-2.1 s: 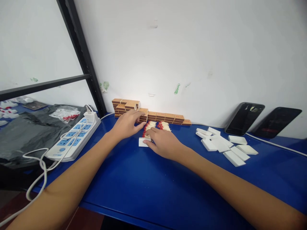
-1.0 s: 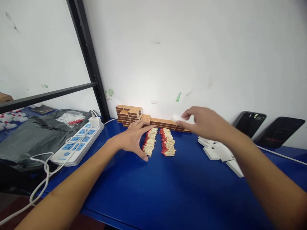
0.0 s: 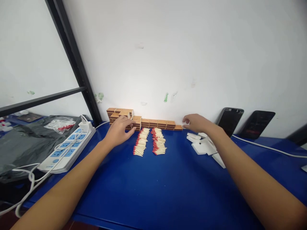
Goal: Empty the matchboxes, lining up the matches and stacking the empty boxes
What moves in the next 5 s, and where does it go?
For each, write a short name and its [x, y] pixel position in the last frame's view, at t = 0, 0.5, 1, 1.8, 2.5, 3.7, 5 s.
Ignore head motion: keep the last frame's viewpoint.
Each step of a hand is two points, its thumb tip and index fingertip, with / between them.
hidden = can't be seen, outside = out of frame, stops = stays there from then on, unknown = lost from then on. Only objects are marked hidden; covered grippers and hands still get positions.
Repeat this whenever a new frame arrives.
orange matchbox sleeve: hidden hidden hidden hidden hidden [180, 155] [167, 151]
left hand: [135, 127]/[136, 125] [132, 124]/[133, 121] [117, 116]/[119, 113] [118, 116]/[120, 114] [125, 123]/[124, 124] [147, 135]/[147, 136] [165, 158]/[166, 144]
right hand: [185, 126]/[185, 125] [189, 135]/[197, 135] [139, 130]/[139, 118] [134, 134]/[136, 120] [136, 130]/[136, 119] [188, 179]/[180, 154] [168, 157]/[167, 146]

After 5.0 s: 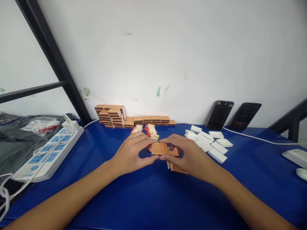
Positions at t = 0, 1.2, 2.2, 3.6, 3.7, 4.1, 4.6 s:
orange matchbox sleeve: [159, 149] [173, 139] hidden [171, 143] stops
orange matchbox sleeve: [173, 152] [173, 152] [160, 148] [175, 139] stops
orange matchbox sleeve: [179, 169] [179, 169] [179, 169] [178, 172] [177, 169] [163, 155] [157, 145]
white tray of matches: [151, 149] [150, 163] [149, 167] stops
white tray of matches: hidden hidden [152, 149] [134, 164] [135, 165] stops
white tray of matches: hidden hidden hidden hidden hidden [155, 156] [151, 147]
left hand: [158, 156]/[158, 142] [154, 170]/[153, 161] [157, 155]/[157, 144] [132, 169]/[132, 163] [134, 171]/[133, 163] [160, 164]/[161, 149] [155, 151]/[156, 139]
right hand: [161, 155]/[159, 143] [174, 136]/[180, 138] [164, 155]/[162, 144] [186, 185]/[180, 163] [183, 181]/[180, 165] [165, 164]/[163, 152] [162, 150]/[165, 145]

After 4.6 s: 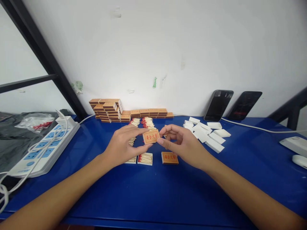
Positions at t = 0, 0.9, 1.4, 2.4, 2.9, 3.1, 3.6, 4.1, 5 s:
orange matchbox sleeve: [151, 137] [161, 132] [160, 132] [171, 126] [171, 126] [171, 126] [171, 126] [170, 126] [168, 127]
orange matchbox sleeve: [170, 158] [170, 158] [170, 158] [170, 158] [170, 158] [166, 148] [152, 135] [168, 128] [170, 122]
white tray of matches: [143, 138] [148, 134] [148, 134] [117, 124] [117, 129] stops
white tray of matches: hidden hidden hidden hidden hidden hidden [144, 136] [149, 137] [162, 170]
left hand: [150, 143]/[152, 131] [147, 140]/[147, 128] [149, 143]/[147, 130] [118, 127]/[113, 124] [119, 128]/[114, 125] [137, 133]/[136, 125] [151, 142]/[149, 132] [153, 145]/[151, 132] [164, 183]/[164, 165]
right hand: [157, 142]/[161, 137] [165, 130]/[170, 135] [163, 131]/[169, 138] [175, 124]/[179, 125] [176, 168]/[173, 154] [169, 157]/[169, 148] [157, 143]/[160, 137] [170, 125]/[176, 132] [167, 128]/[171, 122]

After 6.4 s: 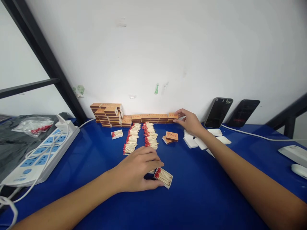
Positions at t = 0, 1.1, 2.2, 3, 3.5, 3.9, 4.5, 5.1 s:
orange matchbox sleeve: [167, 141] [167, 141] [167, 141] [169, 138] [172, 133] [171, 131] [160, 117] [137, 111]
orange matchbox sleeve: [172, 135] [172, 135] [172, 136] [172, 135] [175, 130] [173, 129] [168, 118] [145, 114]
left hand: [165, 187]/[166, 166] [165, 186]/[165, 167] [139, 125]/[138, 128] [142, 121]/[142, 123] [157, 127]/[155, 121] [169, 136]/[166, 129] [157, 120]/[151, 119] [137, 113]/[133, 109]
right hand: [173, 120]/[175, 116] [173, 121]/[176, 116] [173, 145]/[176, 136] [170, 141]/[172, 137] [170, 138]/[174, 132] [167, 139]/[168, 130] [167, 132]/[169, 120] [168, 131]/[171, 125]

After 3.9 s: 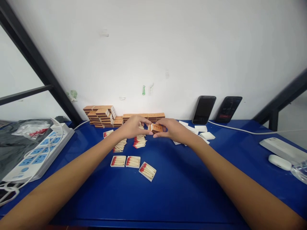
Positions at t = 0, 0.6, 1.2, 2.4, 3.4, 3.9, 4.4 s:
orange matchbox sleeve: [154, 130] [145, 117] [126, 113] [127, 114] [129, 115] [128, 114] [126, 115]
orange matchbox sleeve: [157, 127] [153, 118] [136, 114] [132, 118] [137, 114] [136, 114] [135, 114]
left hand: [154, 134]/[152, 128] [143, 120]/[139, 119] [128, 114]/[124, 110] [125, 117]/[125, 115] [125, 117]/[124, 114] [125, 117]/[124, 114] [119, 110]/[118, 107]
right hand: [152, 137]/[155, 129] [153, 130]/[156, 120] [155, 130]/[159, 124] [135, 119]/[139, 121] [138, 116]/[142, 115] [138, 117]/[141, 116] [132, 122]/[132, 123]

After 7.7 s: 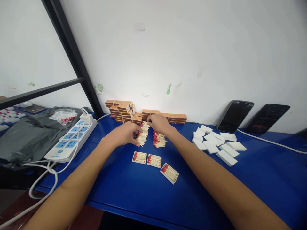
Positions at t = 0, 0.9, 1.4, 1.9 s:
right hand: [148, 122]/[149, 123] [151, 121]/[151, 122] [155, 122]/[154, 124] [154, 123]/[152, 123]

